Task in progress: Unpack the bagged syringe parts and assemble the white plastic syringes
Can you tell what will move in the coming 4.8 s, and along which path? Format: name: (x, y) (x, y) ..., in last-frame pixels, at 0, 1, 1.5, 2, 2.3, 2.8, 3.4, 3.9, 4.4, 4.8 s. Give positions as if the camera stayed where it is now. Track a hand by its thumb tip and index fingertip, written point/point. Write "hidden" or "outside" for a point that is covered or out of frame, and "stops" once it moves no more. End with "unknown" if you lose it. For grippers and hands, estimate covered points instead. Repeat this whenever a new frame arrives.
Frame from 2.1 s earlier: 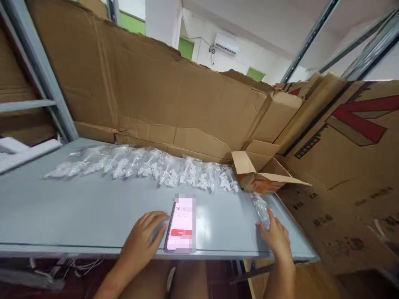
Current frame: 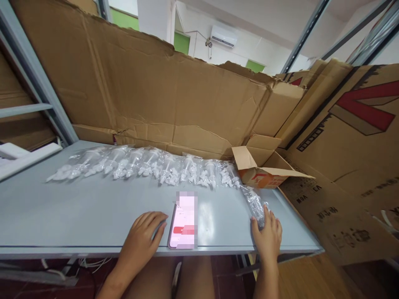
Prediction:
clear plastic bag: (256, 205) (200, 172) (200, 164) (207, 170) (205, 172) (205, 173) (200, 163) (200, 168) stops
white plastic syringe: (256, 206) (200, 176) (200, 158) (202, 165) (202, 169) (203, 176) (204, 165) (203, 170) (198, 170) (197, 170)
left hand: (164, 226)/(168, 219) (187, 165)/(188, 146) (189, 159)/(188, 156) (199, 182)/(202, 174) (198, 182)/(199, 181) (194, 181)/(198, 182) (175, 163)/(175, 165) (179, 165)/(181, 158) (180, 165)/(185, 165) (184, 174)/(188, 164)
right hand: (256, 217)/(267, 207) (216, 180)/(208, 176) (220, 163)/(213, 166) (213, 171)/(213, 171) (214, 168)/(210, 170) (212, 170)/(211, 171) (220, 169)/(219, 170) (218, 170)/(217, 171) (215, 170)/(213, 171) (214, 170)/(211, 170)

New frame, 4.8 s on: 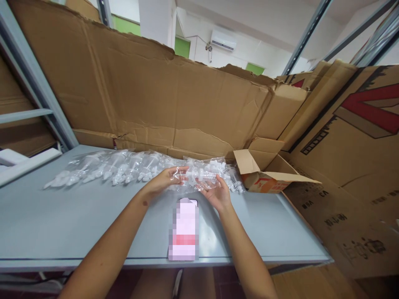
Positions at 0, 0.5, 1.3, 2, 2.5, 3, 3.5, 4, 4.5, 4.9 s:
clear plastic bag: (199, 174) (201, 173) (198, 170) (204, 172) (205, 173) (206, 172) (211, 173) (215, 169) (217, 173) (220, 174)
white plastic syringe: (198, 175) (199, 172) (173, 163) (130, 207) (146, 205) (148, 201) stops
bunch of white nozzles: hidden hidden hidden hidden hidden hidden (233, 170) (226, 172) (223, 176) (225, 177)
left hand: (185, 180)/(189, 169) (182, 168)/(183, 166) (136, 160)/(134, 157) (90, 222)/(81, 231) (134, 211)/(135, 202) (159, 186)/(163, 179) (187, 172)/(187, 170) (189, 176)/(190, 172) (190, 188)/(191, 182) (187, 190)/(190, 185)
right hand: (216, 175)/(213, 175) (220, 174)/(214, 175) (222, 174)/(218, 171) (223, 174)/(220, 169) (224, 175)/(220, 169) (224, 174)/(221, 169) (228, 173)/(226, 166) (226, 172)/(224, 164) (227, 173)/(227, 166) (231, 173)/(231, 169)

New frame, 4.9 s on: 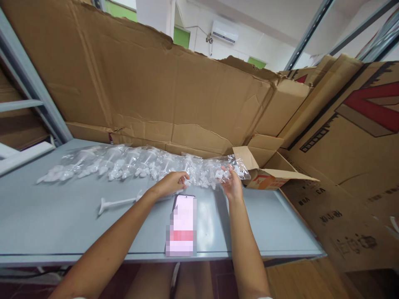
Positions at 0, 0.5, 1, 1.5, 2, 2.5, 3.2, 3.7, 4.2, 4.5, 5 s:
clear plastic bag: (218, 170) (221, 170) (221, 169) (221, 169) (219, 153) (219, 152) (222, 152) (236, 151) (233, 162) (234, 160) (233, 164)
bunch of white nozzles: (223, 174) (224, 174) (226, 174) (225, 175) (216, 167) (190, 176) (190, 177) (187, 178) stops
clear plastic bag: (66, 167) (66, 167) (66, 167) (66, 167) (66, 167) (66, 167) (66, 167) (66, 167) (67, 167) (79, 165) (104, 163)
bagged syringe kit: (192, 169) (192, 169) (191, 167) (177, 157) (169, 162) (165, 157) (165, 157) (165, 157) (165, 157) (169, 158) (184, 162)
bagged syringe kit: (94, 163) (94, 163) (94, 163) (94, 163) (94, 163) (94, 163) (94, 163) (94, 163) (94, 163) (107, 160) (124, 162)
bagged syringe kit: (109, 160) (109, 160) (109, 160) (109, 160) (109, 160) (109, 160) (109, 160) (109, 160) (109, 160) (118, 159) (138, 160)
bagged syringe kit: (123, 164) (123, 164) (123, 164) (123, 164) (123, 164) (123, 164) (123, 164) (123, 164) (123, 164) (130, 164) (151, 164)
bagged syringe kit: (145, 164) (145, 164) (145, 164) (145, 164) (145, 164) (145, 164) (145, 164) (145, 164) (145, 164) (149, 163) (168, 163)
left hand: (185, 186)/(188, 181) (184, 183)/(187, 168) (188, 166)/(186, 160) (173, 145)/(171, 139) (167, 153)/(167, 147) (183, 185)/(185, 184) (187, 179)/(194, 172) (185, 169)/(188, 166) (109, 146)/(88, 140) (118, 151)/(105, 149) (141, 149)/(130, 146)
right hand: (230, 170)/(230, 165) (231, 169)/(232, 166) (231, 170)/(232, 166) (230, 170)/(231, 165) (224, 155)/(225, 150) (227, 154)/(229, 146) (240, 153)/(233, 146) (256, 153)/(249, 143) (252, 163)/(244, 157) (261, 167)/(251, 159) (255, 167)/(246, 160)

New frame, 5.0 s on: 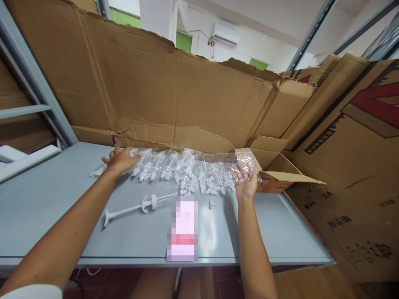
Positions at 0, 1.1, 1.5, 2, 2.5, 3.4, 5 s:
clear plastic bag: (236, 166) (177, 220) (176, 213) (181, 193) (175, 180) (57, 166) (66, 181)
clear plastic bag: (107, 166) (107, 166) (107, 166) (107, 166) (107, 166) (107, 166) (140, 154)
left hand: (143, 152)/(133, 149) (188, 169)/(189, 173) (183, 164)/(183, 170) (177, 170)/(177, 172) (166, 168)/(165, 170) (81, 155)/(70, 149) (138, 156)/(139, 150)
right hand: (258, 170)/(248, 163) (212, 175)/(201, 171) (208, 178)/(198, 175) (202, 182)/(201, 186) (192, 196)/(189, 187) (208, 180)/(206, 176) (208, 179)/(205, 177)

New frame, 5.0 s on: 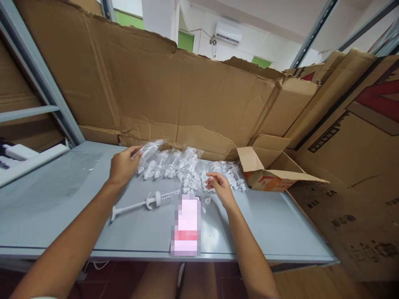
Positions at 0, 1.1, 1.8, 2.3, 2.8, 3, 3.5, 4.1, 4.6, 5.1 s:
clear plastic bag: (145, 152) (207, 194) (198, 187) (202, 196) (201, 204) (202, 205) (203, 198) (213, 188) (216, 175) (214, 179)
white plastic syringe: (146, 151) (207, 189) (204, 191) (198, 197) (198, 205) (195, 205) (186, 188) (142, 178) (143, 188) (142, 193)
bunch of white nozzles: hidden (202, 213) (206, 215) (211, 224) (216, 230) (217, 231) (218, 225) (222, 214) (218, 201) (215, 207)
left hand: (143, 154)/(143, 148) (194, 181)/(199, 174) (167, 158)/(164, 153) (180, 172)/(179, 174) (177, 180)/(182, 182) (182, 197)/(188, 197) (157, 166)/(158, 166) (103, 183)/(103, 181) (112, 192)/(114, 188) (172, 172)/(170, 156)
right hand: (211, 177)/(207, 175) (217, 174)/(202, 177) (207, 184)/(203, 181) (204, 194)/(198, 191) (206, 200)/(200, 196) (206, 205)/(198, 202) (211, 195)/(204, 192) (222, 182)/(214, 181) (229, 172)/(222, 171) (224, 176)/(214, 174)

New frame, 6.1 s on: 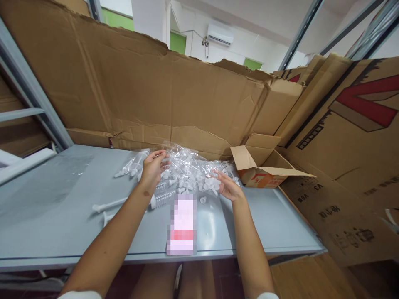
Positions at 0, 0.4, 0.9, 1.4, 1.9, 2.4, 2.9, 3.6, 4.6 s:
clear plastic bag: (193, 169) (211, 158) (224, 159) (226, 152) (222, 146) (230, 147) (230, 148) (218, 155) (200, 183)
bunch of white nozzles: (211, 185) (230, 162) (235, 163) (230, 158) (196, 183) (195, 180) (202, 197) stops
left hand: (168, 154)/(165, 152) (179, 164)/(176, 160) (193, 173)/(195, 174) (194, 176)/(199, 176) (194, 175)/(200, 176) (192, 174)/(195, 174) (193, 171)/(197, 169) (195, 175)/(196, 170) (186, 164)/(182, 171)
right hand: (220, 174)/(214, 169) (236, 168)/(237, 166) (248, 166)/(244, 158) (226, 168)/(229, 157) (214, 172)/(219, 157) (223, 169)/(228, 157) (225, 168)/(231, 158) (222, 169)/(223, 159) (214, 172)/(212, 175)

